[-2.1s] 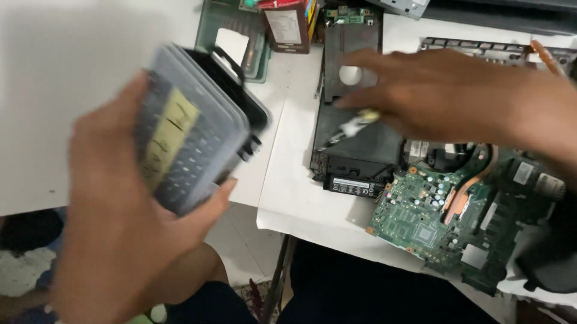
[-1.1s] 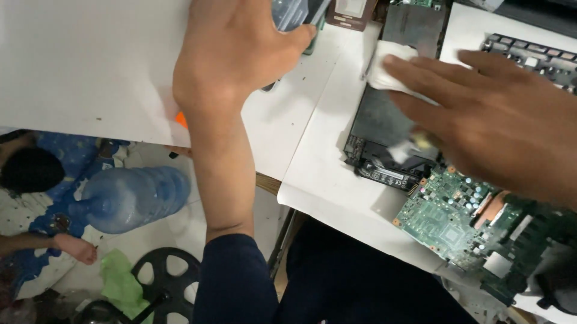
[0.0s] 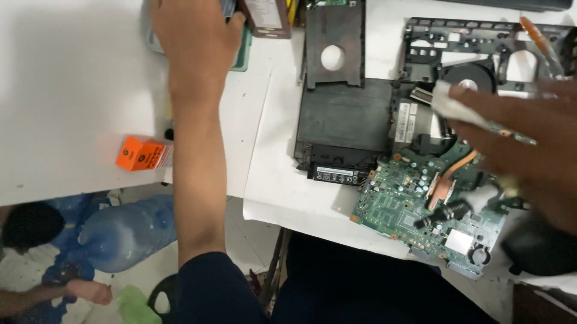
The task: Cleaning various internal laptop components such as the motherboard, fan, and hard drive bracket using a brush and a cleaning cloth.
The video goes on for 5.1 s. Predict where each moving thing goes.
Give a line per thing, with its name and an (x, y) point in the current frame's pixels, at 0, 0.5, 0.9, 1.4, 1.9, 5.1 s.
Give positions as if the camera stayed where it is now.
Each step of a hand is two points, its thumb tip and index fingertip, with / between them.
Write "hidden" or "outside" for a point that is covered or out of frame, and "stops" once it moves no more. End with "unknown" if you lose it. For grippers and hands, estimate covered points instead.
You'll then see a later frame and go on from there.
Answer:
clear plastic case with yellow label: (205, 15) outside stops
precision screwdriver with taped handle: (482, 198) (540, 77) (551, 42) (559, 38) (566, 41) outside
folded white tissue: (451, 103) (519, 61) (504, 46) (543, 22) outside outside
black laptop cooling fan: (467, 83) (467, 83) (467, 83) (467, 83) (466, 86) (483, 64)
blue and gray cleaning cloth: (541, 245) (541, 245) (541, 245) (541, 245) (541, 245) (560, 235)
right hand: (485, 154)/(462, 116) (543, 89)/(511, 62) (522, 52)/(512, 47) (559, 43)/(533, 20) (576, 50)/outside (541, 192)/(543, 192)

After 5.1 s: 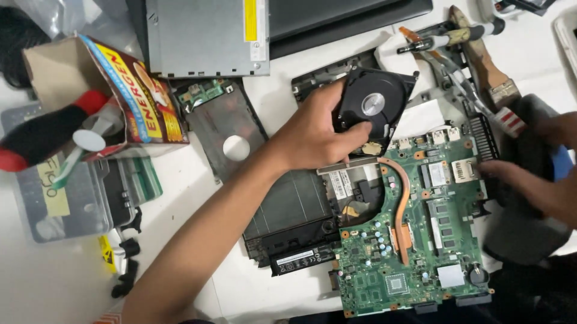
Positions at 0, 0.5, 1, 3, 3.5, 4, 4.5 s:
blue and gray cleaning cloth: (530, 184) (531, 182) (483, 152) (460, 150) stops
left hand: (372, 132)/(379, 105) (366, 133)/(370, 119) (367, 129)/(374, 116) (378, 126)/(382, 105) (377, 130)/(372, 124) (381, 117)/(387, 90) (379, 115)/(384, 99)
right hand: (493, 158)/(497, 152) (533, 137)/(553, 113) (455, 141)/(447, 118) unknown

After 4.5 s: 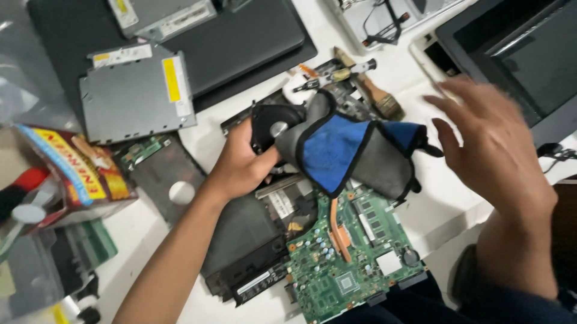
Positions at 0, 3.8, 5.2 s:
left hand: (285, 141)/(289, 127) (283, 147)/(284, 140) (286, 147)/(290, 136)
right hand: (437, 124)/(427, 99) (506, 163)/(552, 101) unknown

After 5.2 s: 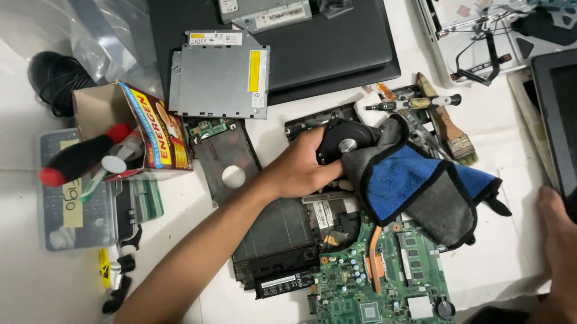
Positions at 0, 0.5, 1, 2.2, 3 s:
blue and gray cleaning cloth: (419, 184) (419, 184) (419, 184) (409, 164) (404, 168)
left hand: (351, 162)/(357, 152) (353, 159)/(363, 145) (355, 157)/(356, 151) (358, 176)/(364, 153) (334, 140)/(349, 115)

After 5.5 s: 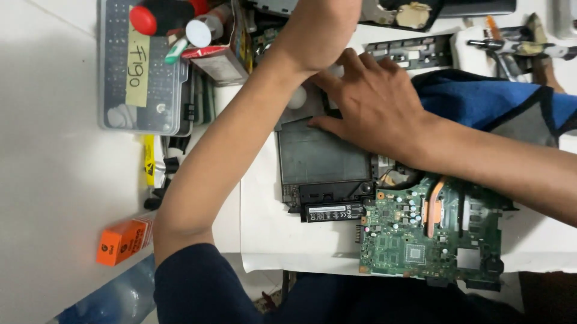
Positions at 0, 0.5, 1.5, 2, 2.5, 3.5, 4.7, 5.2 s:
black laptop cooling fan: hidden outside hidden hidden hidden (402, 89) (386, 57) (369, 91)
blue and gray cleaning cloth: (500, 106) (500, 106) (500, 106) (500, 106) (500, 106) (500, 106) hidden outside
black drive bracket with round hole: (298, 95) (338, 80) (454, 60) (454, 60) (454, 60) (461, 26) (514, 141) (514, 141)
green motherboard with copper heat pipe: (435, 225) (435, 225) (435, 205) (433, 196) (441, 182) (425, 202) stops
black laptop chassis with battery: (370, 157) (370, 157) (364, 150) (364, 143) (372, 128) (375, 136) stops
right hand: (312, 117)/(316, 69) (377, 99)/(373, 79) (370, 282)/(329, 237) (371, 266)/(328, 220) (363, 263)/(329, 206) (487, 81)/(471, 32) unknown

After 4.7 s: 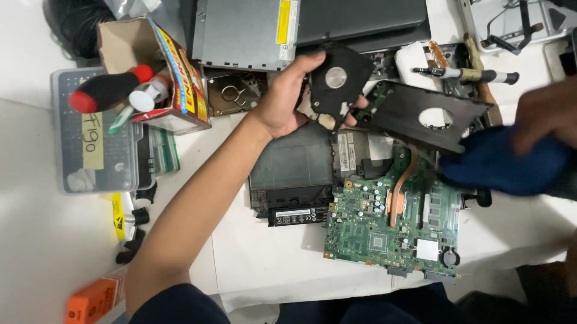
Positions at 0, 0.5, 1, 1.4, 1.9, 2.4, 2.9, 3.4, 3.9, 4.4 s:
black laptop cooling fan: (336, 83) (327, 114) (321, 120) (317, 124) (317, 124) (317, 124) (317, 124) (317, 124) (317, 124) hidden
blue and gray cleaning cloth: hidden (537, 205) (481, 227) (518, 227) outside (449, 130) (420, 129) (423, 137) (504, 63) (509, 93)
black drive bracket with round hole: (419, 115) (419, 115) (419, 115) (456, 150) (486, 127) (410, 137) (383, 141) (375, 146) (398, 105) (396, 109)
left hand: (323, 60)/(361, 75) (340, 95)/(357, 87) (367, 128)/(390, 101) (403, 151)/(454, 141) (434, 131)/(440, 123) (392, 142)/(399, 84) (367, 149)/(394, 100) (363, 145)/(391, 98) (373, 127)/(378, 67) (369, 96)/(369, 69)

